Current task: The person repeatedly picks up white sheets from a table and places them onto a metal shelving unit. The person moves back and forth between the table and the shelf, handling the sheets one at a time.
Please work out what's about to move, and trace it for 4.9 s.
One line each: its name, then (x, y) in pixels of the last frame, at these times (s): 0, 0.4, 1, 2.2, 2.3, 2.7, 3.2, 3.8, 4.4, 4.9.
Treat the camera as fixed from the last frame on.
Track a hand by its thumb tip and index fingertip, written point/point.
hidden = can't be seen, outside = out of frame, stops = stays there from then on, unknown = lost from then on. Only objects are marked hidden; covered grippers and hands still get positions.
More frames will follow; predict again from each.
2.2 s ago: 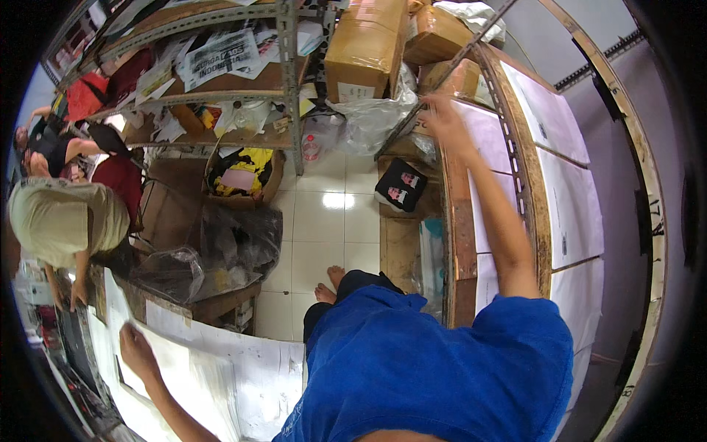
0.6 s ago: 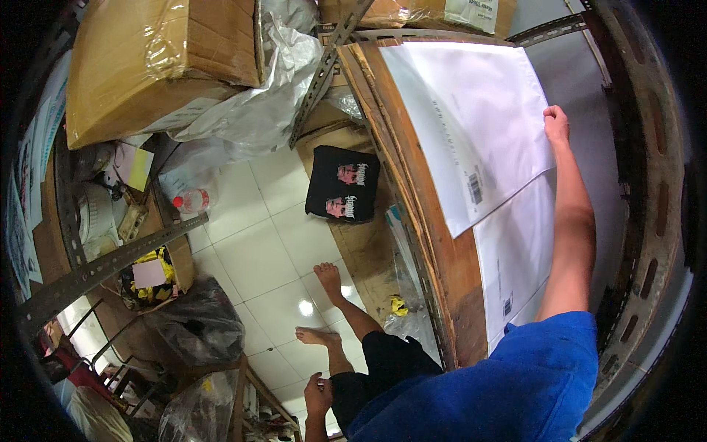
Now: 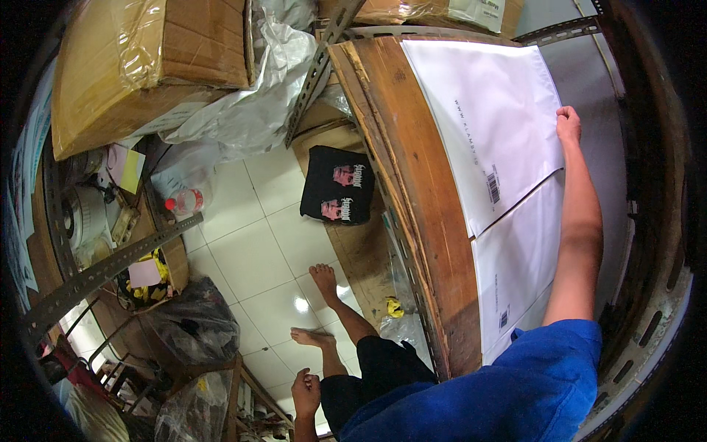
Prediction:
white sheet with barcode: (486, 127) (486, 118) (515, 229) stops
white sheet with barcode: hidden hidden hidden outside outside outside (453, 268) (514, 220) (517, 215) (512, 305)
left hand: (314, 377)/(308, 370) (320, 380)/(313, 372) outside outside outside outside (360, 439)/(354, 435) (364, 418)/(359, 413) (362, 419)/(357, 414) outside
right hand: (562, 117)/(558, 112) (560, 112)/(559, 109) (310, 395)/(311, 396) outside outside outside (550, 252)/(547, 247) (575, 210)/(572, 204) (576, 208)/(574, 203) (502, 291)/(501, 283)

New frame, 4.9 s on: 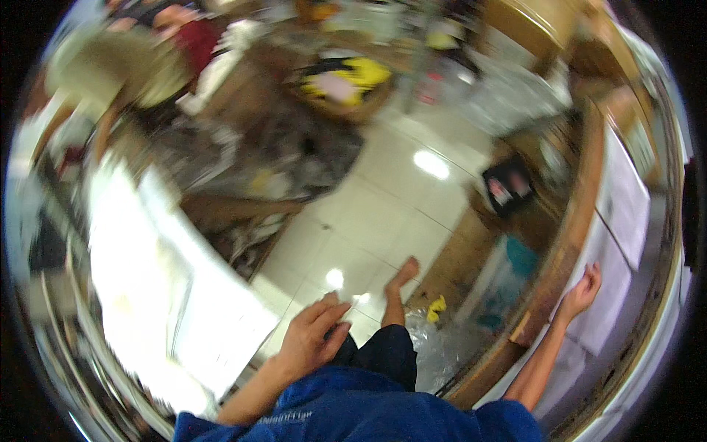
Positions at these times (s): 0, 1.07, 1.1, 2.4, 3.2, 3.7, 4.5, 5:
white sheet with barcode: hidden (148, 265) (156, 277) (530, 370) stops
white sheet with barcode: hidden hidden hidden hidden hidden (61, 296) (98, 252) (206, 421)
left hand: (343, 327)/(344, 307) (158, 333)/(148, 313) (174, 345)/(163, 324) (338, 388)/(343, 375) (324, 394)/(326, 383) (148, 355)/(133, 344) (108, 272)/(107, 266) outside
right hand: (588, 277)/(591, 270) (181, 374)/(172, 343) (184, 373)/(177, 347) (567, 398)/(569, 394) (559, 369)/(564, 363) (378, 369)/(374, 364) (249, 396)/(247, 384) outside/(262, 430)

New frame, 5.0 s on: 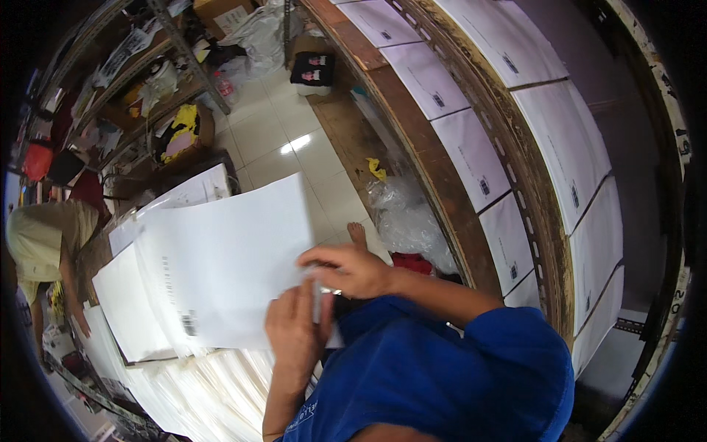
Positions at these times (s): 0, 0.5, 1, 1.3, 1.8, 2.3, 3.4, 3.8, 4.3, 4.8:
white sheet with barcode: (226, 265) (446, 182) (487, 167) (494, 164) (476, 155) stops
white sheet with barcode: hidden hidden hidden hidden hidden (101, 390) (108, 385) (112, 349) (112, 310) (359, 334)
left hand: (319, 299)/(309, 284) (355, 297)/(351, 286) (363, 294)/(360, 288) (369, 285)/(365, 284) (363, 284)/(357, 275) (205, 358)/(187, 354) (147, 361)/(130, 354) (145, 353)/(140, 348) (141, 292)/(122, 264) (421, 294)/(415, 253)
right hand: (319, 274)/(303, 263) (512, 174)/(509, 170) (535, 139)/(533, 138) (539, 135)/(538, 134) (506, 120)/(509, 116) (366, 218)/(360, 214) (406, 265)/(404, 262) (415, 282)/(417, 278) (301, 318)/(296, 299) (422, 307)/(424, 301)

